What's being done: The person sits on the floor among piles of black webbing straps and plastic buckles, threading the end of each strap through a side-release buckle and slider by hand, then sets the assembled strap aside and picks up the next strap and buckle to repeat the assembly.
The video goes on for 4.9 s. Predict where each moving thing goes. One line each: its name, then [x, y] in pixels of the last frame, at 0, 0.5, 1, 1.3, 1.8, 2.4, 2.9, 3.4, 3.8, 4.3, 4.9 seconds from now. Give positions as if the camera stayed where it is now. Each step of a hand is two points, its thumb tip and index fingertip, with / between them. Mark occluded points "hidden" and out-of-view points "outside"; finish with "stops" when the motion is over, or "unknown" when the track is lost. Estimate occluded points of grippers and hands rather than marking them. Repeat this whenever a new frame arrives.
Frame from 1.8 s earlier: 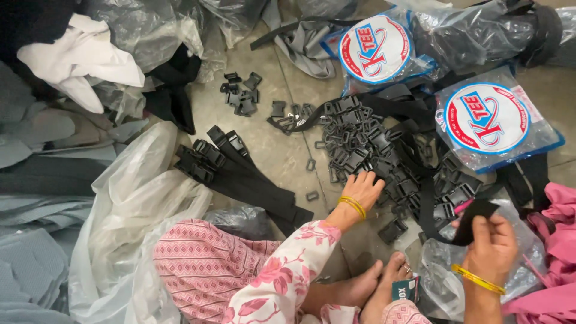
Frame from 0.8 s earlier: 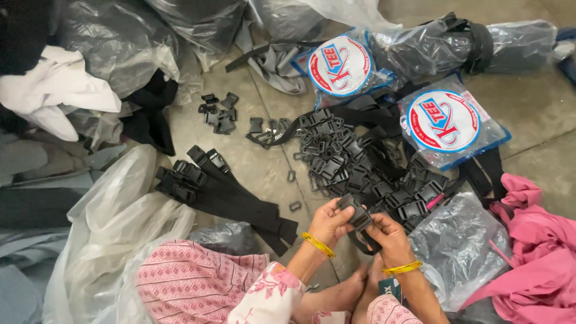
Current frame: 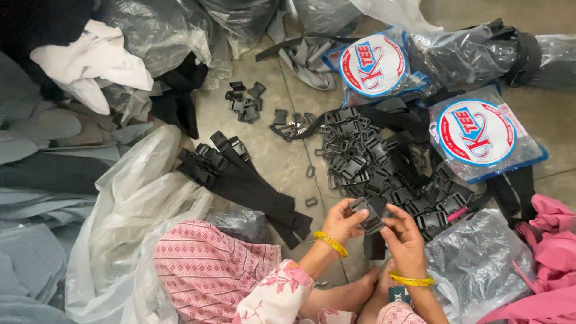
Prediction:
black webbing strap: [374, 248] [366, 261] [369, 247] [374, 245] [390, 231] [385, 231] [387, 233] [386, 227] [380, 230] [381, 221] [387, 223]
black side-release buckle: [368, 215] [367, 218] [379, 225] [380, 226] [366, 214] [368, 220] [366, 221] [367, 218] [367, 222] [369, 216] [378, 222]
left hand: [365, 211]/[364, 205] [369, 227]/[367, 217] [376, 234]/[380, 216] [381, 235]/[383, 219] [375, 222]/[370, 207] [375, 227]/[371, 215] [375, 227]/[369, 215] [364, 218]/[360, 209] [367, 223]/[369, 216] [371, 222]/[370, 213] [379, 231]/[378, 218]
right hand: [382, 230]/[383, 215] [375, 241]/[372, 237] [381, 238]/[381, 235] [392, 235]/[391, 227] [398, 227]/[411, 221] [390, 227]/[399, 224] [396, 226]/[403, 225] [397, 223]/[401, 216] [387, 229]/[393, 227] [382, 227]/[386, 224] [389, 230]/[397, 225]

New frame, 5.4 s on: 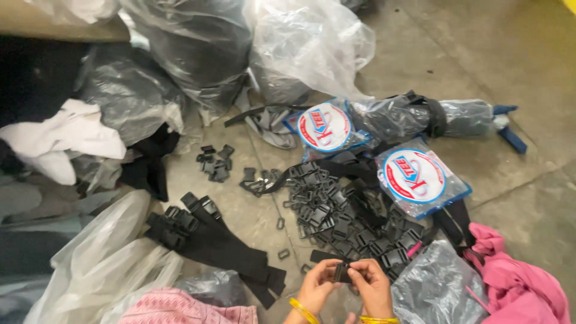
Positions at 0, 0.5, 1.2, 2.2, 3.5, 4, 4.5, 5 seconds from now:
black webbing strap: [328, 258] [332, 256] [345, 279] [217, 256] [207, 250] stops
black side-release buckle: [342, 273] [335, 275] [332, 280] [172, 226] [155, 227] stops
black webbing strap: hidden hidden hidden hidden [402, 263] [356, 268] [351, 261] [347, 287]
black side-release buckle: hidden hidden hidden hidden [338, 225] [333, 240] [323, 248] [330, 255]
left hand: [337, 284]/[340, 265] [333, 277]/[330, 261] [322, 271]/[319, 261] [184, 232]/[173, 219] [341, 235]/[335, 213] [333, 244]/[332, 225] [320, 251]/[316, 234] [326, 254]/[326, 246]
right hand: [353, 273]/[355, 269] [344, 282]/[345, 269] [332, 283]/[344, 261] [341, 233]/[342, 225] [424, 247]/[431, 244] [359, 257]/[357, 251] [350, 263]/[347, 257] [350, 267]/[349, 262]

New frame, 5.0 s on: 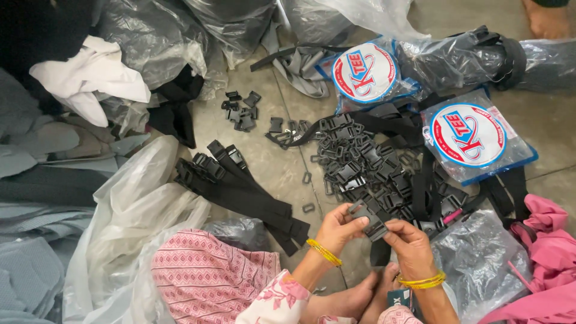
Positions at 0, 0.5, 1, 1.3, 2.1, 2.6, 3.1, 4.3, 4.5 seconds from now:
black webbing strap: [380, 252] [376, 250] [368, 241] [378, 235] [370, 238] [370, 236] [363, 239] [243, 198] [243, 198]
black side-release buckle: [367, 220] [362, 219] [358, 218] [359, 214] [360, 218] [356, 227] [337, 215] [191, 174] [191, 174]
left hand: [365, 220]/[364, 211] [361, 220]/[357, 212] [361, 224]/[356, 215] [355, 218]/[356, 210] [359, 226]/[358, 212] [353, 236]/[352, 218] [320, 206]/[321, 196] [291, 201]/[287, 186] [328, 216]/[326, 200]
right hand: [387, 233]/[386, 228] [382, 231]/[379, 218] [379, 240]/[384, 233] [391, 231]/[401, 226] [373, 229]/[380, 228] [357, 240]/[366, 219] [354, 246]/[362, 213] [410, 180]/[415, 172] [394, 192]/[398, 186]

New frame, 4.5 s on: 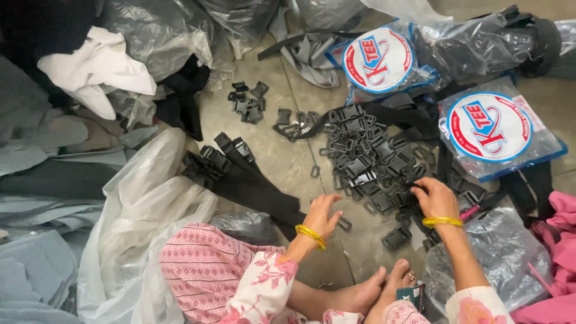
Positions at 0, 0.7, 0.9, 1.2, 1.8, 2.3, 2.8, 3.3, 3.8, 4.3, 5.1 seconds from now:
black webbing strap: [418, 191] [495, 286] [516, 312] [465, 272] [450, 256] [411, 245] [402, 251] [391, 252] [400, 257] [398, 251] [396, 244]
black side-release buckle: hidden hidden hidden [389, 222] [399, 215] [399, 220] [396, 222] [393, 223] [388, 225] [389, 225] [382, 232]
left hand: [339, 212]/[338, 196] [381, 211]/[391, 200] [389, 214]/[396, 206] [382, 212]/[387, 204] [392, 219]/[399, 204] [392, 215]/[394, 209] [391, 219]/[391, 212] [395, 229]/[392, 221] [391, 229]/[390, 218] [391, 231]/[387, 217] [373, 227]/[368, 210]

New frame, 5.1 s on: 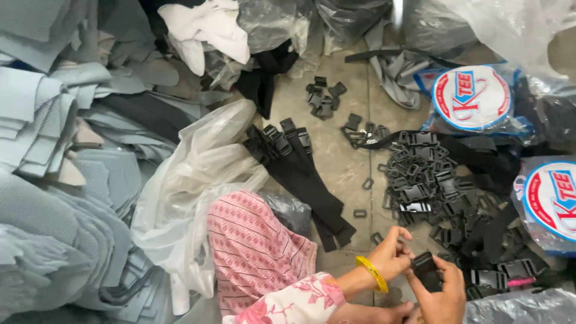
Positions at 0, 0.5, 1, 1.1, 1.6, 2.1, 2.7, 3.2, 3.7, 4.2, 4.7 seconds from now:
black webbing strap: [433, 282] [342, 222] [313, 184] stops
black side-release buckle: [422, 265] [307, 172] [284, 142] stops
black webbing strap: [495, 234] [495, 234] [495, 234] [505, 223] [510, 262] [442, 285] [414, 279] [423, 279] [414, 285] [426, 269] [420, 270]
black side-release buckle: hidden [441, 278] [441, 278] [441, 278] [444, 278] [429, 254] [428, 255] [419, 249] [425, 251] [420, 248] [418, 258]
left hand: [409, 258]/[409, 240] [291, 164]/[293, 156] [329, 174]/[335, 158] [362, 205]/[369, 188] [434, 306]/[444, 288] [417, 244]/[427, 242] [423, 255]/[424, 249] [413, 247]/[410, 240] [418, 261]/[413, 245] [425, 260]/[419, 248] [415, 265]/[421, 251]
right hand: [409, 271]/[433, 259] [360, 266]/[362, 244] [458, 246]/[481, 229] [475, 251]/[491, 239] [533, 294]/[532, 299] [469, 274]/[472, 267] [444, 269]/[442, 265] [437, 264]/[443, 246] [422, 278]/[424, 271] [434, 264]/[445, 264] [426, 263]/[437, 266]

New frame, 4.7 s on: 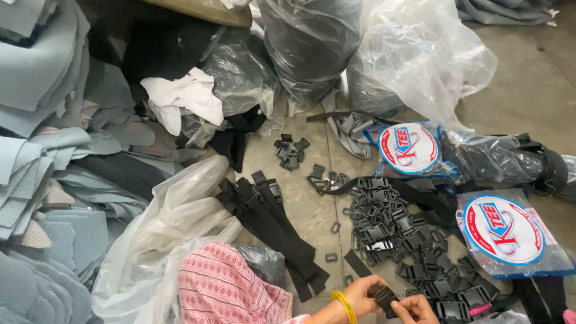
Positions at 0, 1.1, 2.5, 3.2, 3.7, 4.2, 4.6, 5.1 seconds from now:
black webbing strap: [389, 309] [358, 278] [276, 238] [263, 232] stops
black side-release buckle: [384, 296] [382, 311] [247, 195] [225, 196] stops
black webbing strap: hidden [538, 301] [538, 301] [532, 285] [427, 263] [400, 283] [514, 308] [425, 314]
K-TEE plastic packet: [503, 229] [503, 229] [503, 229] [503, 229] [492, 223] [482, 230] stops
left hand: [383, 304]/[386, 289] [380, 314]/[386, 302] [252, 205]/[254, 188] [349, 270]/[355, 255] [383, 287]/[388, 273] [368, 273]/[368, 256] [350, 253]/[351, 243] outside
right hand: [396, 302]/[405, 304] [391, 312]/[394, 310] [383, 276]/[383, 263] [515, 295]/[556, 291] [442, 273]/[441, 262] [409, 288]/[410, 274] [536, 304]/[542, 297] outside/[379, 316]

